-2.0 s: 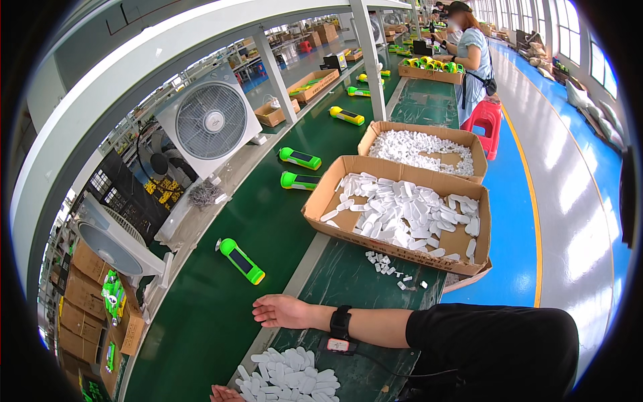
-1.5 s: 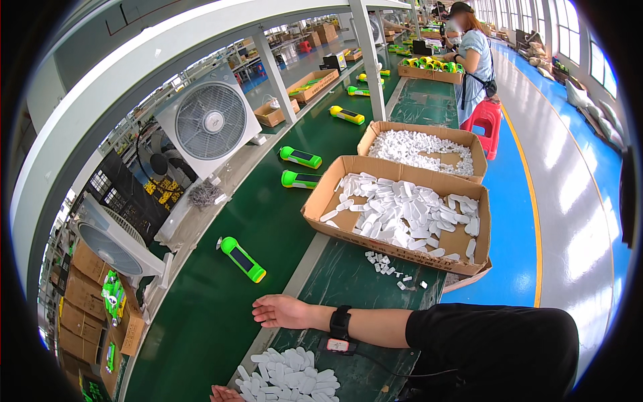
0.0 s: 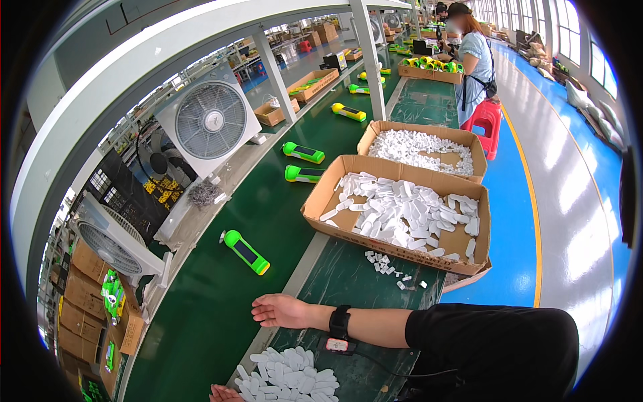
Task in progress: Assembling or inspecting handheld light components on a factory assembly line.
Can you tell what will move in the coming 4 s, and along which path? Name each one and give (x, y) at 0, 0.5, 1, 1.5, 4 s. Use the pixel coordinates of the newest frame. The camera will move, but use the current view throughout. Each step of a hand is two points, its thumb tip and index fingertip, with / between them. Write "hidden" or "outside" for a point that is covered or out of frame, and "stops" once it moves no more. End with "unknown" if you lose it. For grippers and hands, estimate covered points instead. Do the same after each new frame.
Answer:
left hand: (210, 397)/(214, 390) (210, 396)/(214, 390) (210, 397)/(214, 390) (211, 394)/(212, 384) (187, 362)/(192, 351)

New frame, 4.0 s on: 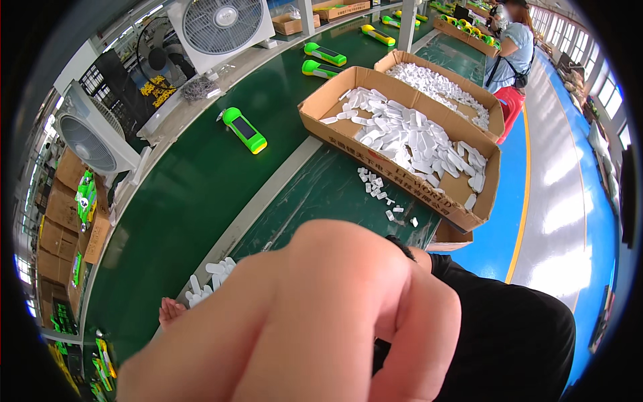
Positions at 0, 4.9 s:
left hand: (134, 266)/(142, 252) (161, 310)/(162, 298)

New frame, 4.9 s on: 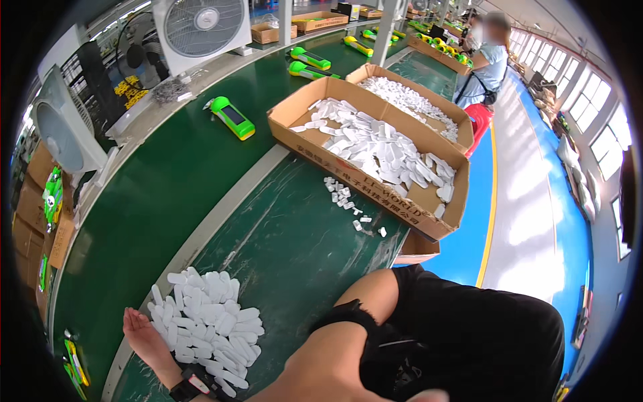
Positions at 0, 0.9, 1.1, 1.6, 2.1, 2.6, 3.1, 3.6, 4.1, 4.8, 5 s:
left hand: (124, 320)/(126, 307) (117, 313)/(117, 304) (112, 315)/(112, 304) (139, 353)/(135, 321) outside/(110, 389) (127, 322)/(126, 308) (127, 323)/(128, 309) (124, 318)/(125, 306) (126, 315)/(128, 304) stops

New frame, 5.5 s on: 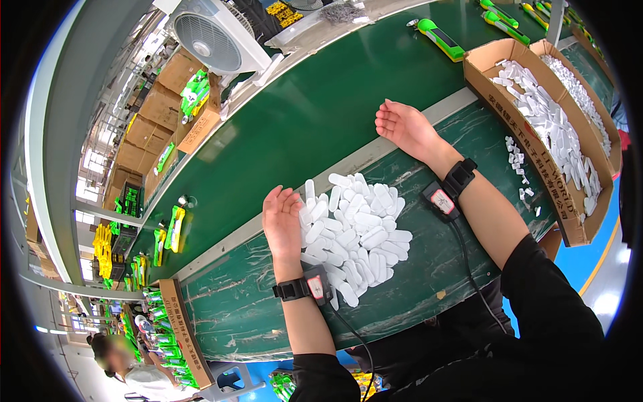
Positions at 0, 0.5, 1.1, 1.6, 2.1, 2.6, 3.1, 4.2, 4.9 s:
pile of white oblong plastic covers: (352, 233) (352, 233) (352, 233) (352, 233) (352, 233) (352, 233) (356, 234) (356, 241) (346, 249)
left hand: (269, 202)/(278, 188) (292, 197)/(292, 184) (314, 204)/(316, 196) (322, 201)/(306, 178) (321, 198)/(302, 174) (314, 182)/(307, 168) (337, 220)/(325, 185) (376, 224)/(372, 174) (331, 321)/(295, 257)

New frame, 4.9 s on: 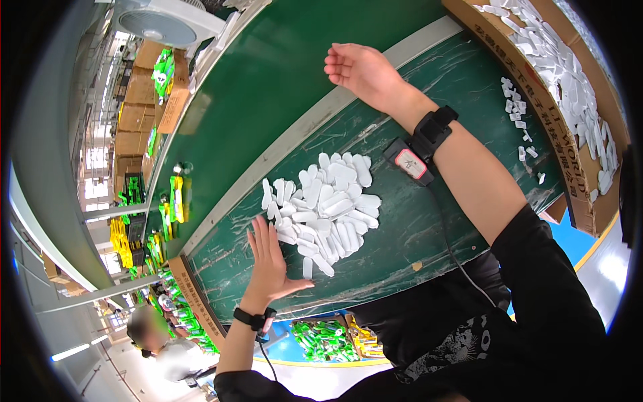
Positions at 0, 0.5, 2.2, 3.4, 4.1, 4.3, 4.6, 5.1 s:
left hand: (316, 283)/(272, 225) (339, 262)/(293, 195) (265, 256)/(229, 219) (248, 182)/(248, 173) (238, 187)/(238, 182) (241, 188)/(240, 182) (237, 188)/(234, 181) outside
right hand: (334, 46)/(331, 54) (336, 47)/(332, 54) (329, 52)/(325, 61) (339, 8)/(349, 11) unknown

